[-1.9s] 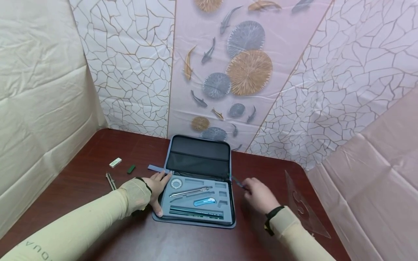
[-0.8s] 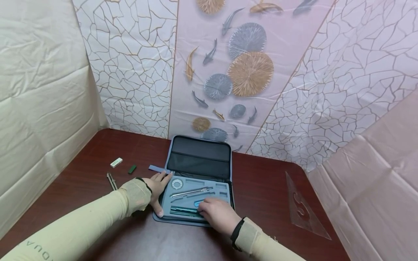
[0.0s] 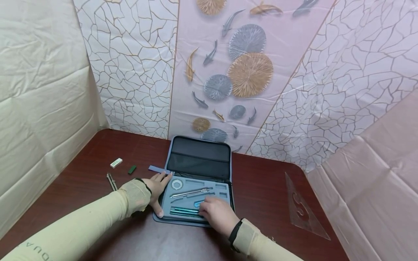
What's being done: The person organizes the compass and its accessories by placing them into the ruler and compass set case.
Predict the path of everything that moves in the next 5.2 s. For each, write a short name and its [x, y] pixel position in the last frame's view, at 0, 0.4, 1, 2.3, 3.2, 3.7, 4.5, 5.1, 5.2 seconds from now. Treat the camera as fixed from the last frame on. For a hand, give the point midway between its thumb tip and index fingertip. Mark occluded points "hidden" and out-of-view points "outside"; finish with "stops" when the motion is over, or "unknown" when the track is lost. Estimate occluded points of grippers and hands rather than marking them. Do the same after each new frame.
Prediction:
clear triangle ruler: [302, 211] [302, 211] [302, 211] [302, 211] [302, 211] [302, 211] [295, 198] stops
right hand: [204, 213] [206, 214] [207, 217] [217, 218] [237, 193] [241, 192] [295, 197] [297, 201] [296, 202]

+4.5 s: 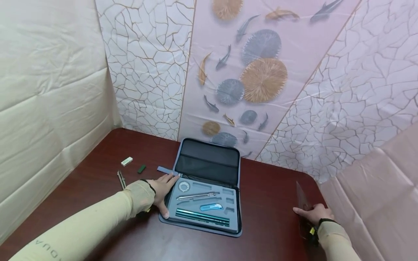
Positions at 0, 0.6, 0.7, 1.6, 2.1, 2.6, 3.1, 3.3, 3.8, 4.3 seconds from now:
blue compass set case: [205, 187] [205, 187] [205, 187] [205, 187] [207, 192] [207, 193] [207, 194] [209, 201] [211, 206] [210, 206]
clear triangle ruler: [306, 209] [306, 211] [306, 212] [301, 213] [298, 214] [285, 201] [272, 186] [263, 175] [241, 156] [233, 167]

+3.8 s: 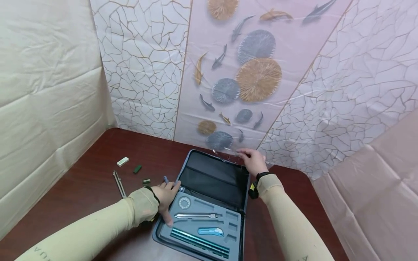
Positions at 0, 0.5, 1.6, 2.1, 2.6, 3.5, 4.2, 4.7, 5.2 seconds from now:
clear triangle ruler: [238, 154] [229, 165] [219, 177] [224, 177] [224, 177] [224, 176] [221, 178] [218, 183] [219, 183]
right hand: [242, 152] [233, 154] [246, 160] [255, 170] [255, 168] [251, 167] [250, 166] [251, 167] [252, 174]

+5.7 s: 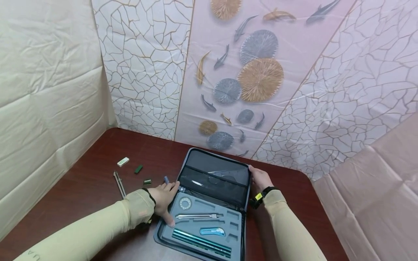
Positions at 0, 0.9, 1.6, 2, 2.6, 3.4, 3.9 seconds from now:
clear triangle ruler: [219, 181] [219, 181] [214, 184] [214, 184] [213, 188] [221, 183] [221, 183]
right hand: [252, 168] [247, 164] [209, 175] [209, 175] [226, 173] [254, 171] [248, 195]

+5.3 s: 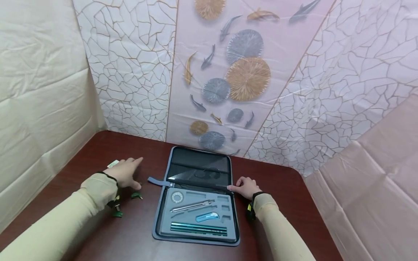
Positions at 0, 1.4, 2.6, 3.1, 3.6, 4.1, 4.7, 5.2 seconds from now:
small green sharpener: [137, 195] hidden hidden hidden [215, 198] [226, 213] [229, 217] [228, 217]
left hand: [150, 173] [146, 195] [172, 183] [179, 182] [221, 198] [233, 215] [228, 222] [225, 223]

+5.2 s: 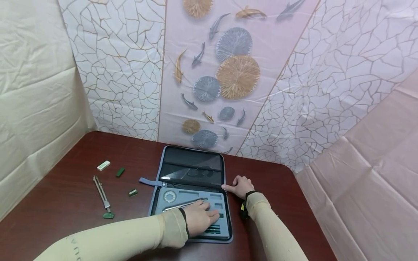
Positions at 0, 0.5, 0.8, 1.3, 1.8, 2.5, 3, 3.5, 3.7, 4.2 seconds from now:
small green and silver sharpener: [133, 193] [133, 193] [133, 193] [133, 193] [133, 193] [135, 191] [136, 190] [137, 189] [148, 191] [181, 196]
left hand: [218, 220] [217, 223] [216, 227] [217, 224] [186, 195] [146, 186] [143, 189] [143, 188] [145, 187] [188, 195]

